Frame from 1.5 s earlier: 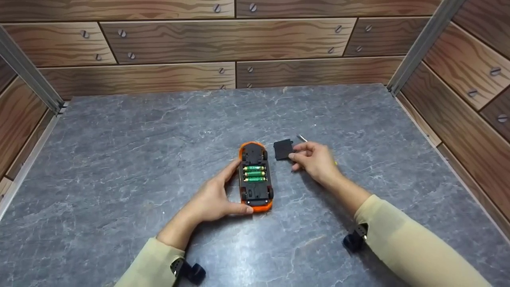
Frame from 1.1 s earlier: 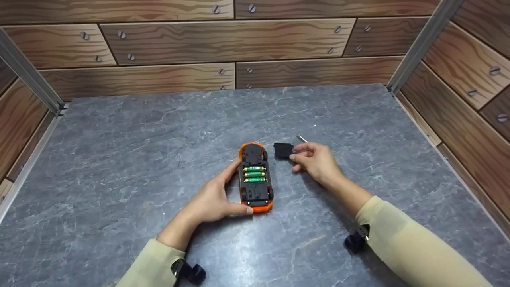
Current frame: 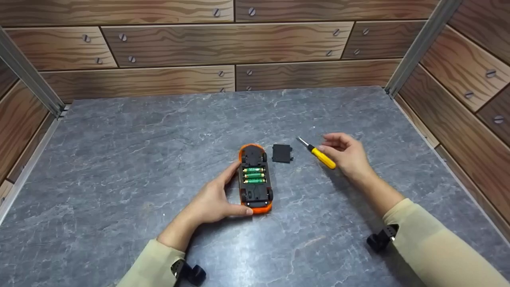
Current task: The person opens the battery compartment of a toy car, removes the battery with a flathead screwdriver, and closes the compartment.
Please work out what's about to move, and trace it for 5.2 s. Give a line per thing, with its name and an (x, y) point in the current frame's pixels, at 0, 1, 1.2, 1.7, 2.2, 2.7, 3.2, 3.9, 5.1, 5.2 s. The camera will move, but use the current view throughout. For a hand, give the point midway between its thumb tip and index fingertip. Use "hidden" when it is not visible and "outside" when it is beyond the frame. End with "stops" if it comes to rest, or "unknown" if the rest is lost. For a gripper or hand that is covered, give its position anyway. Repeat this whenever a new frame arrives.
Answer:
yellow-handled screwdriver: (317, 153) (316, 152) (316, 152) (314, 152) (315, 146) (302, 138) (294, 138) (276, 143) (269, 145) (268, 145)
right hand: (326, 147) (323, 155) (320, 156) (321, 157) (323, 152) (320, 141) (315, 137) (297, 149) (290, 150) (289, 150)

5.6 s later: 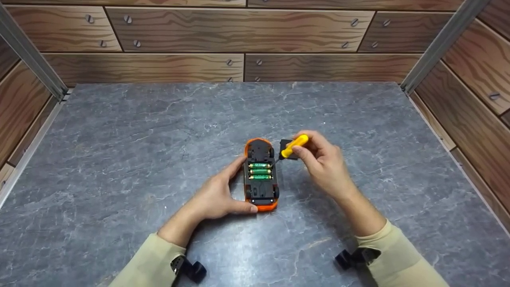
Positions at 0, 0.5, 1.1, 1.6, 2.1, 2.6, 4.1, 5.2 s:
right hand: (299, 148) (300, 146) (300, 146) (298, 148) (302, 148) (310, 144) stops

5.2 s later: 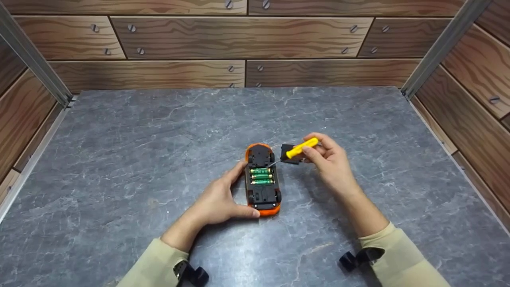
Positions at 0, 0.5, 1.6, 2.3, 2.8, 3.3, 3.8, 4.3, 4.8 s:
right hand: (309, 149) (318, 141) (306, 150) (301, 154) (303, 154) (309, 151) stops

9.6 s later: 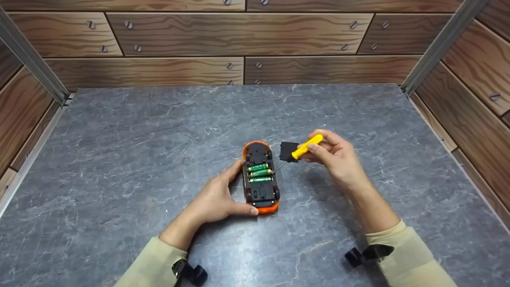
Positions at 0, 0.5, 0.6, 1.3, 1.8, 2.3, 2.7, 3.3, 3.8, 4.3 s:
yellow-handled screwdriver: (300, 151) (300, 152) (301, 151) (301, 151) (303, 149) (299, 154) (296, 156) (293, 158) stops
right hand: (313, 147) (314, 148) (314, 147) (315, 146) (317, 145) (311, 149) (308, 152) (305, 153) (303, 155) (300, 157)

